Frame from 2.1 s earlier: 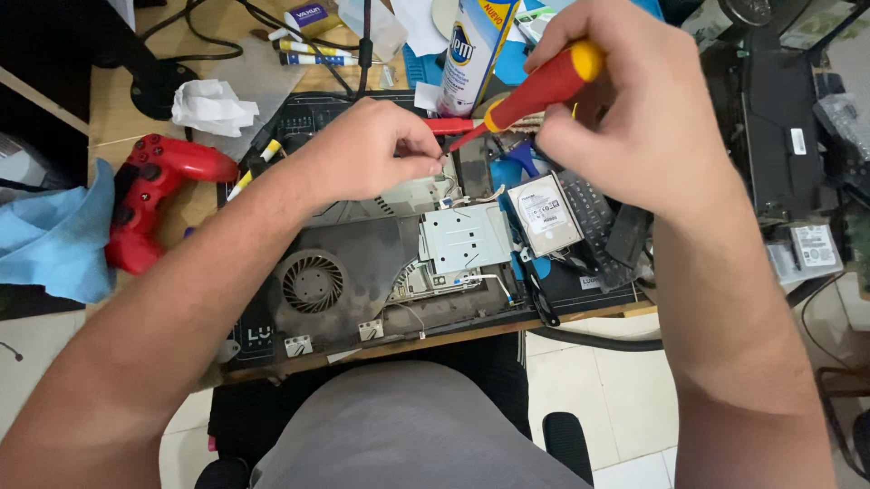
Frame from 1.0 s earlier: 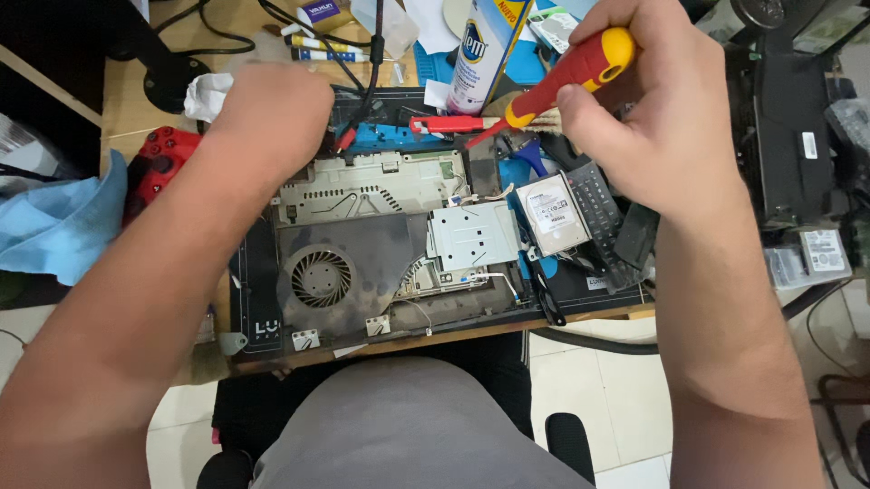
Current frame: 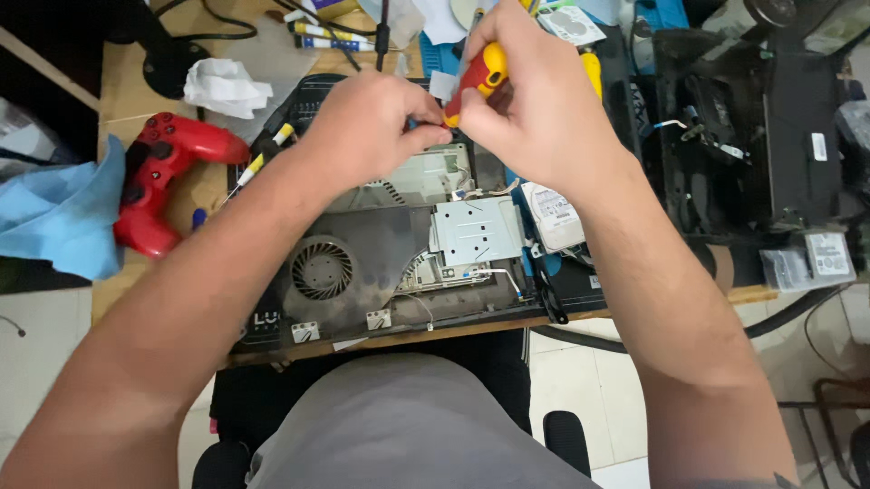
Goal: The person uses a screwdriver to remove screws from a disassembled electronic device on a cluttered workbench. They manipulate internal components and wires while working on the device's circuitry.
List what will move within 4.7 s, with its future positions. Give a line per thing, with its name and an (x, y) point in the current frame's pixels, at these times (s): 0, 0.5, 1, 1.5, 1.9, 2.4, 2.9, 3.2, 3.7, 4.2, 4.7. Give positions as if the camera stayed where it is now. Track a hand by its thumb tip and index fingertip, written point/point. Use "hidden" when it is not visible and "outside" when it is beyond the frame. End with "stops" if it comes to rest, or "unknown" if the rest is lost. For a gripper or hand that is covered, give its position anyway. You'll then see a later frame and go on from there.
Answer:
red and yellow screwdriver: (474, 82) (285, 83) (280, 82) (283, 76) (290, 73) (299, 99) (292, 99) (284, 108) (265, 103) (271, 112) (270, 105)
left hand: (449, 136)/(438, 130) (314, 147)/(301, 147) (314, 135)/(302, 143) (312, 141)/(309, 135) (315, 138)/(311, 136) (322, 135)/(310, 135) (333, 140)/(298, 146) (334, 144)/(319, 125) (312, 139)/(297, 144) (309, 149)/(299, 143) (318, 142)/(297, 143)
right hand: (475, 100)/(475, 63) (290, 109)/(282, 71) (288, 103)/(272, 66) (287, 98)/(273, 63) (288, 89)/(284, 52) (309, 101)/(292, 92) (315, 114)/(269, 86) (274, 99)/(264, 80) (262, 104)/(240, 83) (273, 117)/(253, 100) (242, 103)/(248, 90)

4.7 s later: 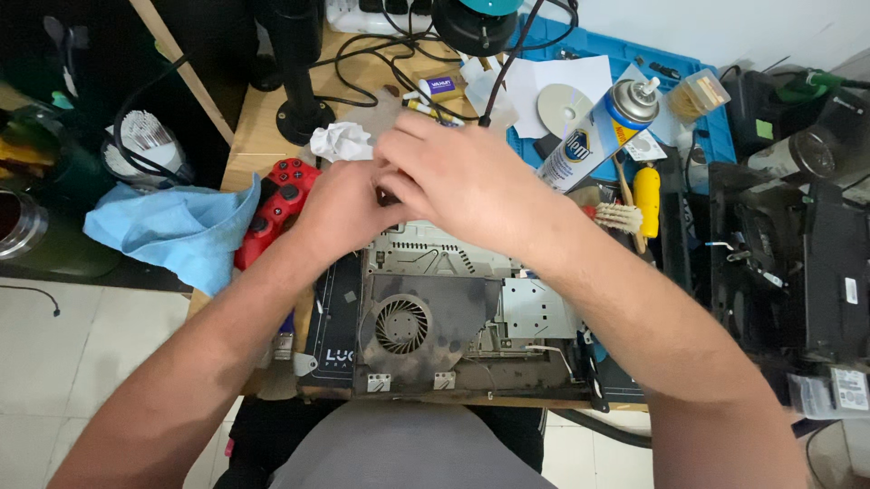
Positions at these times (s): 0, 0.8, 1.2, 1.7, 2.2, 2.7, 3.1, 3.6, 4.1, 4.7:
red and yellow screwdriver: (407, 180) (407, 170) (442, 148) (503, 145) (482, 171) (395, 222) (380, 236) (375, 216) (389, 291) (374, 356)
left hand: (414, 204)/(396, 201) (409, 211)/(402, 199) (398, 210)/(389, 207) (397, 181)/(402, 187) (416, 189)/(417, 178) (381, 253)/(384, 242) (370, 261)/(374, 252) (368, 229)/(369, 221) (368, 308)/(367, 295) (362, 361)/(369, 349)
right hand: (389, 176)/(396, 166) (410, 190)/(395, 160) (450, 160)/(442, 130) (512, 151)/(510, 120) (482, 178)/(484, 149) (389, 235)/(386, 214) (374, 247)/(372, 229) (373, 225)/(370, 209) (370, 315)/(370, 277) (357, 379)/(363, 348)

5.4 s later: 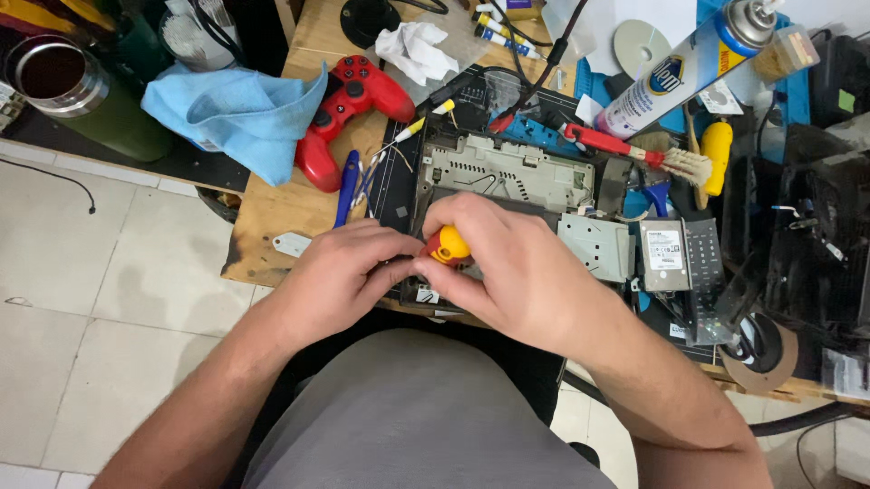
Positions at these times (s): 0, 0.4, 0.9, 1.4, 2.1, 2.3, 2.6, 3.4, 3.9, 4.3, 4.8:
red and yellow screwdriver: (444, 246) (438, 259) hidden hidden hidden hidden (401, 283) (437, 250) (695, 213) (765, 294) (747, 354)
left hand: (419, 265)/(424, 255) (416, 268)/(424, 260) (421, 267)/(415, 267) (418, 267)/(403, 271) (418, 269)/(396, 272) (413, 269)/(399, 261) (409, 272)/(404, 261) (389, 261)/(396, 246) (457, 214)/(451, 207) (534, 112)/(534, 110) (474, 229)/(475, 201)
right hand: (422, 267)/(435, 236) (402, 297)/(461, 250) (410, 278)/(428, 263) (437, 288)/(401, 267) (439, 280)/(395, 258) (406, 284)/(417, 271) (396, 308)/(400, 269) (428, 273)/(433, 239) (648, 238)/(673, 178) (834, 317)/(821, 282) (805, 360)/(786, 333)

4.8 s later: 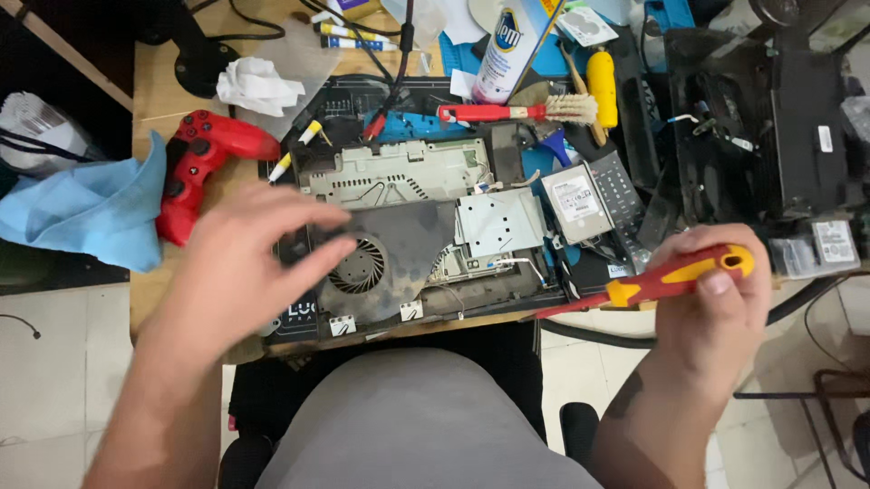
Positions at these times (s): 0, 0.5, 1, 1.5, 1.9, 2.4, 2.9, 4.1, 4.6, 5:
red and yellow screwdriver: (659, 283) (609, 328) (576, 299) (568, 262) (462, 207) (264, 223) (390, 90) (389, 118) (377, 132) (367, 145)
left hand: (353, 250)/(349, 220) (349, 272)/(327, 235) (372, 291)/(338, 234) (372, 302)/(335, 227) (389, 267)/(385, 232) (251, 280)/(253, 288) (378, 161)/(369, 173) (382, 160)/(391, 161) (387, 171)/(378, 168) (396, 169)/(382, 170)
right hand: (706, 274)/(691, 249) (634, 303)/(625, 274) (573, 249)/(567, 264) (554, 213)/(556, 204) (487, 185)/(486, 161) (532, 207)/(528, 181) (384, 125)/(425, 26) (364, 127)/(395, 99) (359, 150)/(360, 144) (370, 151)/(347, 141)

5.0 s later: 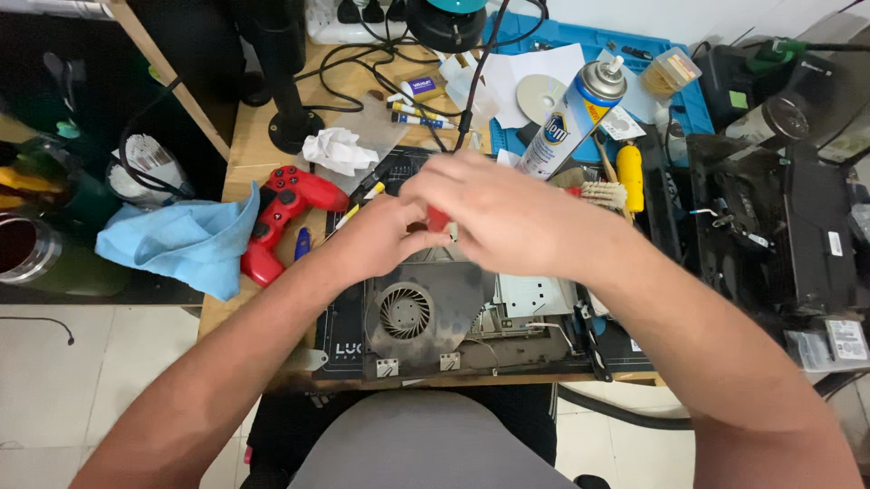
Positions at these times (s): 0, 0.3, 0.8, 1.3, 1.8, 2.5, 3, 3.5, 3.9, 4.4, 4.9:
red and yellow screwdriver: (436, 219) (436, 222) (437, 228) (437, 218) (436, 217) (465, 192) (531, 144) (440, 211) (415, 232) stops
left hand: (448, 235)/(435, 234) (452, 234)/(417, 232) (447, 239)/(417, 236) (447, 236)/(422, 229) (446, 241)/(417, 235) (428, 247)/(433, 221) (447, 190)/(451, 181) (419, 242)/(431, 231) (409, 256)/(402, 259) stops
right hand: (440, 224)/(420, 213) (424, 222)/(431, 212) (433, 238)/(429, 229) (421, 236)/(432, 217) (433, 237)/(425, 212) (458, 205)/(454, 179) (526, 147)/(531, 122) (427, 221)/(431, 205) (402, 246)/(406, 233) (410, 248)/(406, 237) (402, 248)/(402, 235)

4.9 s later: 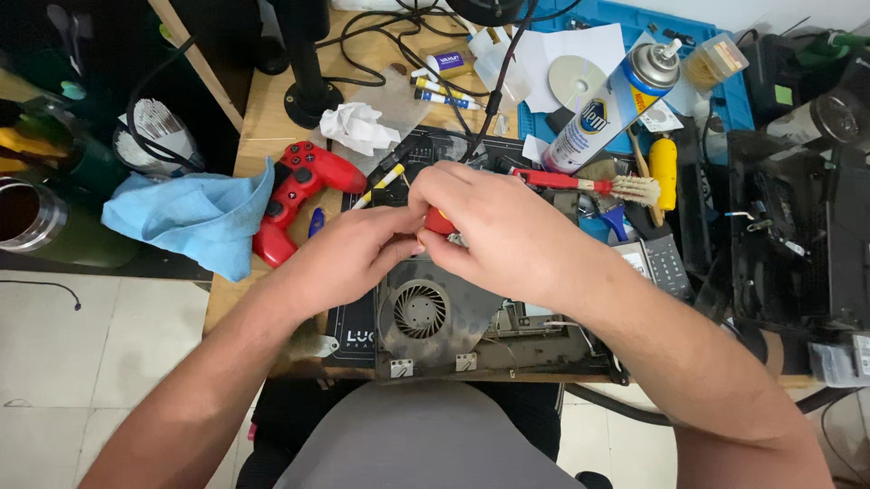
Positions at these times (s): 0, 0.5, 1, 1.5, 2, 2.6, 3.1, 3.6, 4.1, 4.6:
red and yellow screwdriver: (436, 221) (432, 225) (432, 224) (424, 226) (422, 228) (409, 246) (401, 246) (397, 248) (392, 250) hidden
left hand: (425, 247)/(419, 243) (422, 249)/(418, 246) (422, 248)/(414, 244) (414, 247)/(408, 245) (414, 248)/(406, 245) (410, 258)/(411, 252) (398, 251)/(402, 249) (415, 253)/(382, 258) (411, 258)/(395, 253) (408, 255)/(388, 249)
right hand: (427, 237)/(428, 224) (424, 239)/(424, 227) (426, 237)/(425, 226) (413, 241)/(422, 222) (407, 245)/(421, 223) (405, 255)/(385, 241) (377, 258)/(393, 225) (398, 249)/(386, 242) (391, 270)/(382, 245) (397, 252)/(385, 236)

